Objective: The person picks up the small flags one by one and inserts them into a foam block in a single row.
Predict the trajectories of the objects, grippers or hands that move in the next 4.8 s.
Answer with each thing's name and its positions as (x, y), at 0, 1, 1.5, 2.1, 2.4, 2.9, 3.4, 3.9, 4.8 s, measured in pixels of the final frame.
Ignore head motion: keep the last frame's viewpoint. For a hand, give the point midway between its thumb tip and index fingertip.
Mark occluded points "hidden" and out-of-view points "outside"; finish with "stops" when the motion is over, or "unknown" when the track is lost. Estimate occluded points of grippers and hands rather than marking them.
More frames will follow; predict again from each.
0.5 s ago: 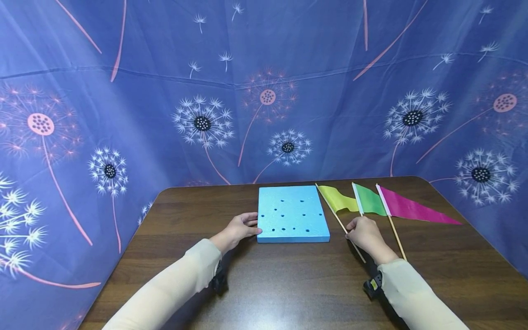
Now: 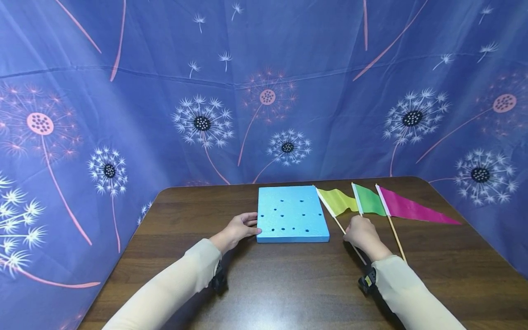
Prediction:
yellow pennant flag: (332, 212) (339, 210) (345, 202) (345, 189) (343, 178) (342, 167) (343, 160) (340, 159) (327, 156)
right hand: (357, 239) (358, 237) (358, 229) (355, 217) (352, 208) (349, 199) (347, 194) (342, 192) (329, 189)

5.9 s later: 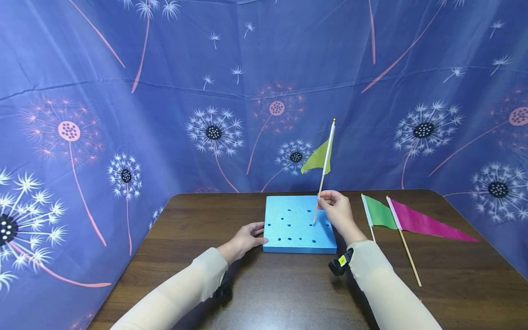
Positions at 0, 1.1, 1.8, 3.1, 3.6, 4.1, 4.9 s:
yellow pennant flag: (324, 167) (319, 172) (316, 174) stops
right hand: (325, 198) (321, 202) (319, 205) (326, 203) (329, 206) (338, 208) (349, 213)

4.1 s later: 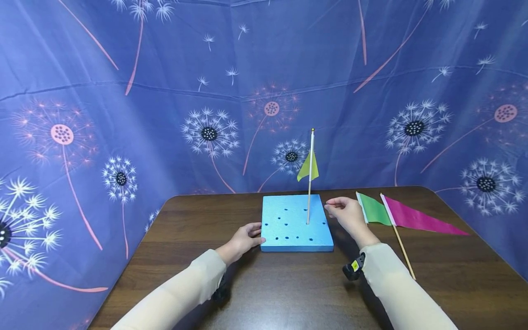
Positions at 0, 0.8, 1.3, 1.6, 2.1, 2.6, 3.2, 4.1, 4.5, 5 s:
green pennant flag: (370, 213) (370, 213) (370, 213) (370, 213) (370, 213) (370, 213) (370, 217) (371, 218) (367, 220) (360, 210)
right hand: (334, 206) (344, 211) (358, 217) (364, 221) (372, 229) (374, 237) (375, 240) (376, 242) (370, 241) (363, 232)

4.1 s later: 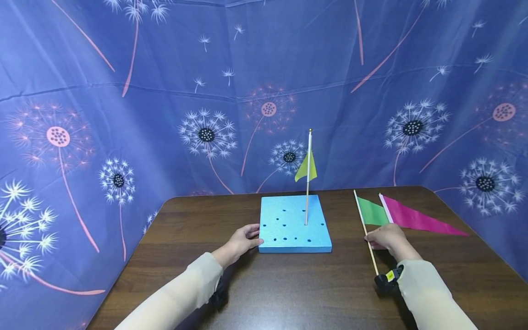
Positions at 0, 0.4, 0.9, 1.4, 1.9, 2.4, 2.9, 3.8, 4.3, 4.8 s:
green pennant flag: (365, 220) (361, 221) (353, 211) (347, 200) (340, 186) (332, 178) (323, 174) (309, 169) (304, 170) (297, 169)
right hand: (375, 242) (368, 242) (361, 232) (355, 223) (349, 212) (339, 204) (328, 199) (310, 194) (305, 192) (298, 191)

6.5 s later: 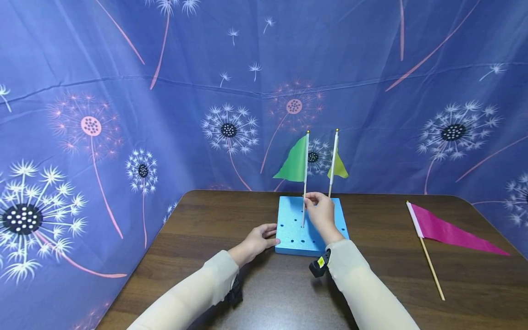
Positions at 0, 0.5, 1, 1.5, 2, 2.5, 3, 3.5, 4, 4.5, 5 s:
right hand: (310, 199) (309, 201) (308, 199) (311, 198) (318, 198) (326, 199) (336, 201) (354, 204) (371, 210) (394, 214) (414, 226)

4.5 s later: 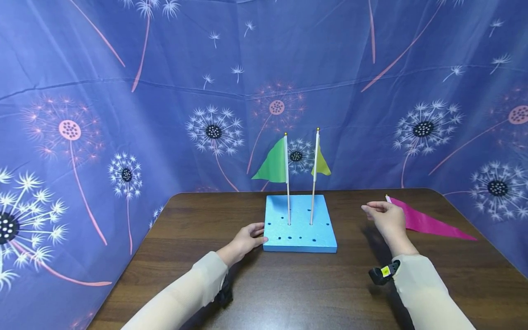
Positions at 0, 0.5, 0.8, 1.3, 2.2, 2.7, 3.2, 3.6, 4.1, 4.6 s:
magenta pennant flag: (414, 220) (414, 220) (414, 220) (414, 220) (413, 221) (410, 224) (402, 216) (397, 208) (396, 202) (391, 197)
right hand: (373, 207) (391, 218) (402, 222) (410, 237) (413, 249) (413, 248) (411, 240) (407, 234) (402, 227) (396, 220)

